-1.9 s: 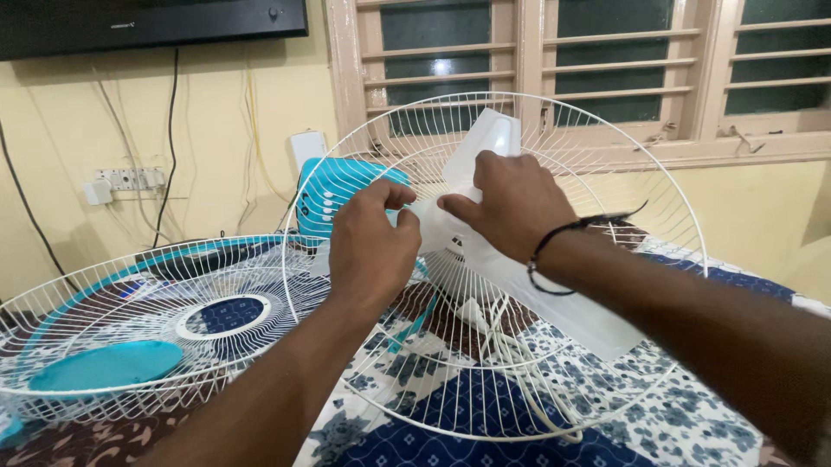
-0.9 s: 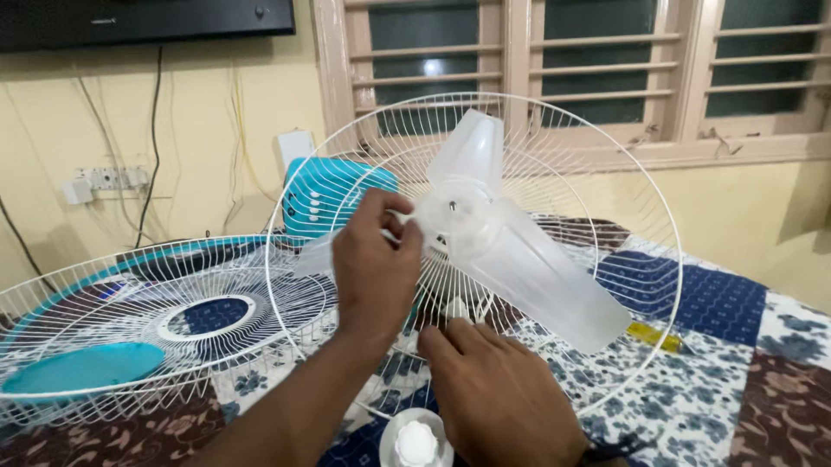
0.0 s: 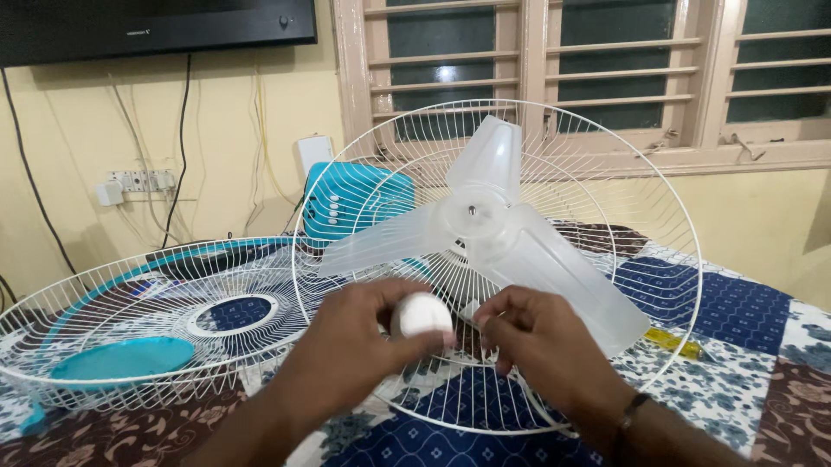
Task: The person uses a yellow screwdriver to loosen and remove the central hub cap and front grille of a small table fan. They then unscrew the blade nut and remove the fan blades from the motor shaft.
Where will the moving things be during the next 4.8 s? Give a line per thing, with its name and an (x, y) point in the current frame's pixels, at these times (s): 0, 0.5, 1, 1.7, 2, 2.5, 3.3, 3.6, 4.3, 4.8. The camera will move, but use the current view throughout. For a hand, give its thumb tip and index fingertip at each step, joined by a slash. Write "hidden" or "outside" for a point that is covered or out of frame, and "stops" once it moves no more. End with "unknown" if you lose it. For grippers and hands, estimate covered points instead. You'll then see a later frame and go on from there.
translucent three-blade fan propeller: (474, 221) (474, 221) (474, 221) (472, 221) (474, 218) (458, 215) (465, 216) stops
white plastic blade nut: (422, 318) (532, 221) (704, 208) (642, 330) (632, 341) stops
left hand: (453, 342)/(434, 305) (552, 241)/(536, 164) (591, 240)/(572, 181) (539, 219)/(531, 186) (505, 225)/(499, 190) (424, 227)/(404, 189) (450, 191)/(417, 164) (447, 202)/(434, 195) (454, 257)/(429, 243) (442, 227)/(420, 224)
right hand: (476, 318)/(477, 330) (574, 202)/(565, 221) (713, 264)/(699, 238) (642, 326)/(652, 320) (667, 315)/(668, 321) (573, 198)/(580, 183) (489, 239)/(498, 175) (481, 225)/(481, 157) (454, 190)/(435, 173) (474, 203)/(501, 191)

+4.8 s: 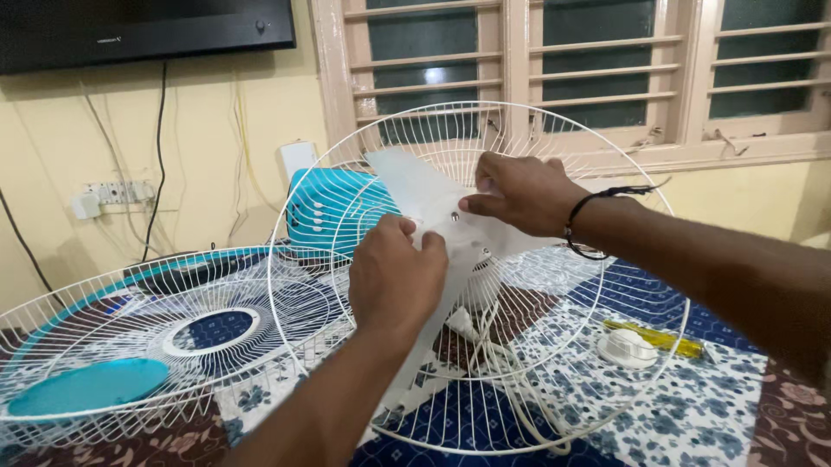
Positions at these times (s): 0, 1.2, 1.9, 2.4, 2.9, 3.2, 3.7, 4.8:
translucent three-blade fan propeller: (454, 223) (459, 217) (454, 217) (451, 217) (451, 218) (450, 220) (449, 218) (466, 205)
left hand: (431, 233)/(408, 230) (455, 204)/(436, 224) (428, 196)/(431, 207) (426, 194)/(425, 199) (442, 196)/(432, 218) (445, 195)/(434, 219) (438, 195)/(426, 219) (457, 248)/(445, 232)
right hand: (463, 208)/(491, 195) (463, 201)/(493, 221) (470, 205)/(489, 227) (466, 204)/(488, 227) (472, 206)/(484, 225) (474, 200)/(487, 223) (489, 197)/(492, 233) (485, 196)/(488, 233)

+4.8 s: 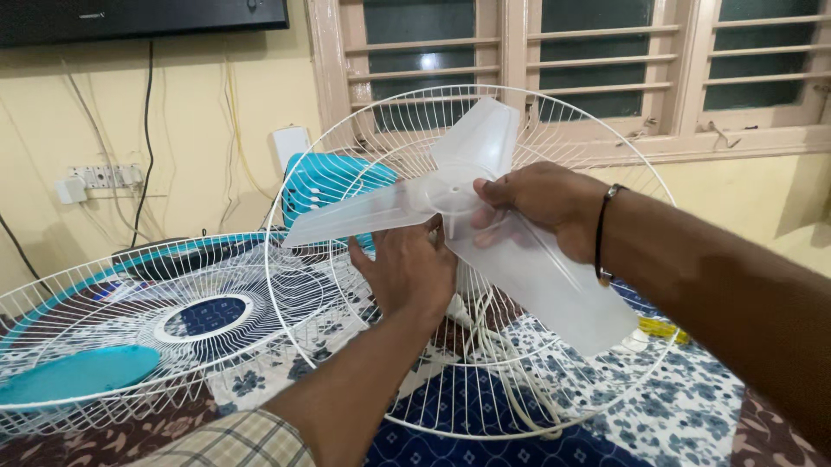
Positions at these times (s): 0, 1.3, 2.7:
translucent three-blade fan propeller: (458, 193) (498, 177) (452, 215)
left hand: (449, 237)/(437, 221) (434, 246)/(417, 217) (439, 165)/(421, 213)
right hand: (478, 184)/(481, 222) (520, 173)/(514, 220) (501, 215)/(507, 233)

